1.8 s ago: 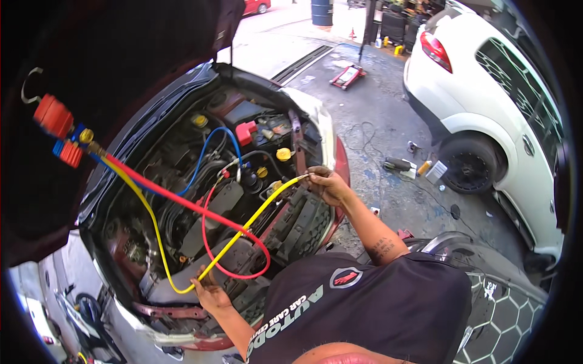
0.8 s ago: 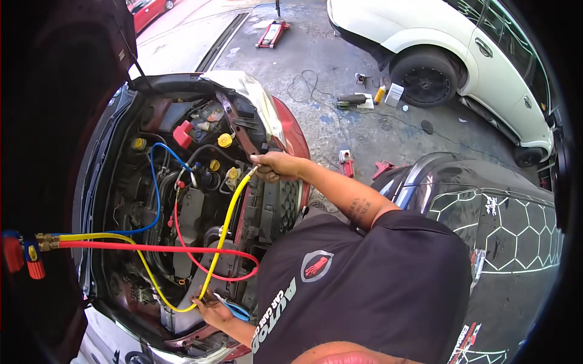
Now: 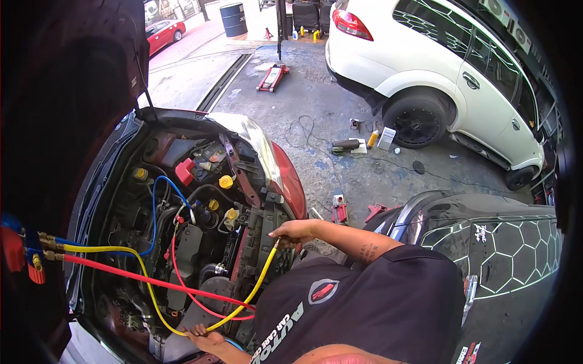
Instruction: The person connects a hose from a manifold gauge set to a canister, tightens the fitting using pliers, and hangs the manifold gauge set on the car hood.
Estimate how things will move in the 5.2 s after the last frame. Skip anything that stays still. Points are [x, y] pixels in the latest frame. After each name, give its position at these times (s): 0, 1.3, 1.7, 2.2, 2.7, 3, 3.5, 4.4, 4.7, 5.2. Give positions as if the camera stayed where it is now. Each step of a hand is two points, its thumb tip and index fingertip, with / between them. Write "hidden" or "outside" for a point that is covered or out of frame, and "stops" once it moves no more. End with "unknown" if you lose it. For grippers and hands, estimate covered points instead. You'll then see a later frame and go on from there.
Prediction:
yellow charging hose: [171, 329] [188, 285] [190, 286] [197, 254] [198, 263] [203, 274] [211, 279] [199, 277] [194, 272] [192, 272]
left hand: [183, 330]/[182, 324] [220, 300]/[205, 291] [266, 254]/[261, 254] [263, 259]/[261, 259] [268, 274]/[266, 274] [271, 273]/[267, 271] [274, 278]/[270, 274] [260, 275]/[258, 271] [255, 275]/[254, 270] [250, 276]/[249, 274]
right hand: [268, 233]/[285, 239] [257, 251]/[263, 258] [257, 248]/[274, 253] [272, 245]/[266, 243] [276, 261]/[266, 257] [270, 261]/[278, 267] [263, 268]/[287, 270] [263, 265]/[263, 263] [263, 272]/[263, 268] [249, 266]/[257, 266]

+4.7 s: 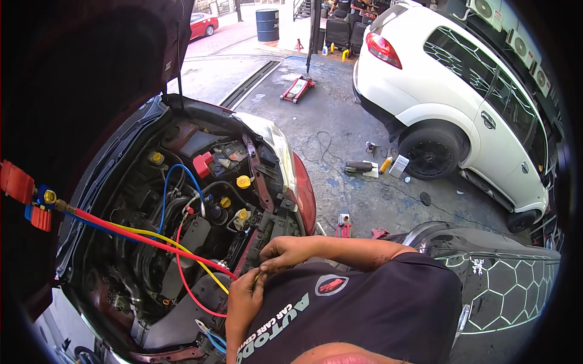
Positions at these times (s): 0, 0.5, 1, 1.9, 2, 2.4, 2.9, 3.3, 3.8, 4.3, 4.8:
left hand: [264, 275]/[262, 270] [257, 276]/[256, 273] [262, 277]/[256, 271] [263, 279]/[257, 280] [263, 279]/[257, 281] [264, 282]/[260, 281] [268, 281]/[264, 282] [265, 279]/[261, 280] [260, 277]/[257, 280] stops
right hand: [270, 274]/[270, 270] [260, 265]/[266, 267] [259, 268]/[269, 269] [257, 266]/[264, 279] [258, 268]/[265, 282] [268, 280]/[268, 276] [266, 277]/[275, 279] [266, 275]/[268, 273] [261, 274]/[261, 273] [261, 276]/[257, 269] [257, 272]/[259, 273]

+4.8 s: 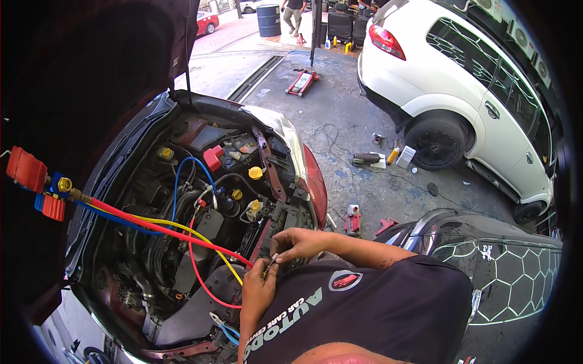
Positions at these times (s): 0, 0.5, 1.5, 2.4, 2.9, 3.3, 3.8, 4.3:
right hand: [275, 259]/[276, 260] [274, 257]/[275, 258] [269, 252]/[274, 257] [270, 259]/[277, 265] [268, 257]/[283, 267] [271, 265]/[277, 266] [268, 267]/[270, 270] [267, 266]/[286, 271]

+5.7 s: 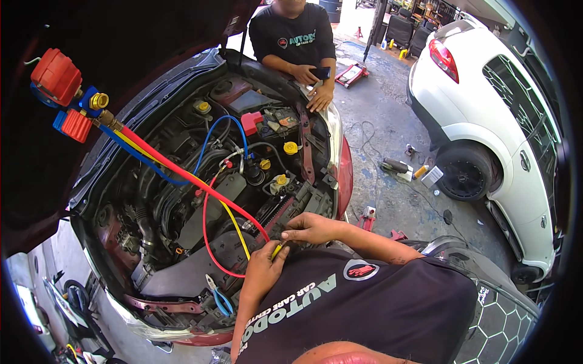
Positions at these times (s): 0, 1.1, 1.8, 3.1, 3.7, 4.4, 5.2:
yellow charging hose: [238, 228] [239, 227] [241, 221] [243, 214] [239, 214] [240, 221] [246, 219]
right hand: [286, 245]/[291, 241] [287, 239]/[289, 240] [294, 224]/[290, 236] [343, 243]/[345, 245] [347, 229]/[347, 229] [341, 250]/[343, 250] [344, 249]/[347, 250]

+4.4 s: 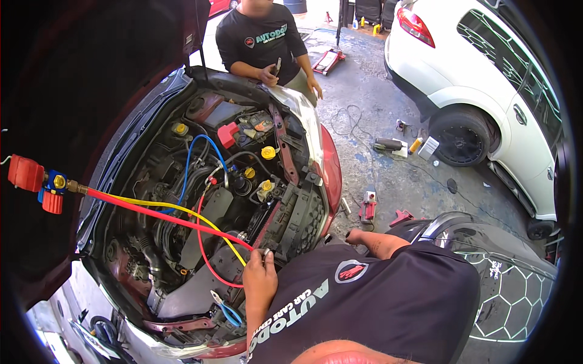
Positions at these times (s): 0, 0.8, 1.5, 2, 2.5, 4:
yellow charging hose: [224, 238] [230, 236] [228, 241] [227, 241] [232, 248] [228, 232]
dark metal canister with brass valve: [388, 145] [388, 145] [388, 145] [388, 145] [388, 145] [353, 136]
left hand: [268, 252]/[263, 254] [275, 247]/[270, 251] [277, 251]/[279, 260] [287, 251]/[282, 254] [291, 259]/[286, 266] [273, 254]/[268, 257]
right hand: [345, 242]/[346, 241] [347, 241]/[350, 241] [347, 240]/[348, 238] [347, 244]/[349, 243] [355, 243]/[358, 246] [362, 126]/[361, 117]

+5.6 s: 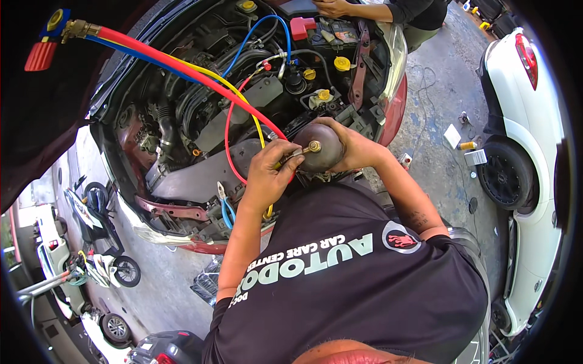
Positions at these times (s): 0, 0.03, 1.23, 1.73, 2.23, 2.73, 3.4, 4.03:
left hand: [302, 159]/[298, 149] [302, 160]/[299, 150] [299, 154]/[298, 144] [292, 146]/[290, 132] [296, 143]/[295, 133] [290, 143]/[291, 137] [290, 145]/[290, 138] [291, 148]/[291, 145]
right hand: [329, 172]/[315, 120] [329, 172]/[314, 120] [330, 171]/[312, 120] [323, 166]/[309, 117] [324, 169]/[312, 119] [298, 145]/[293, 133] [303, 139]/[304, 131] [307, 143]/[301, 132]

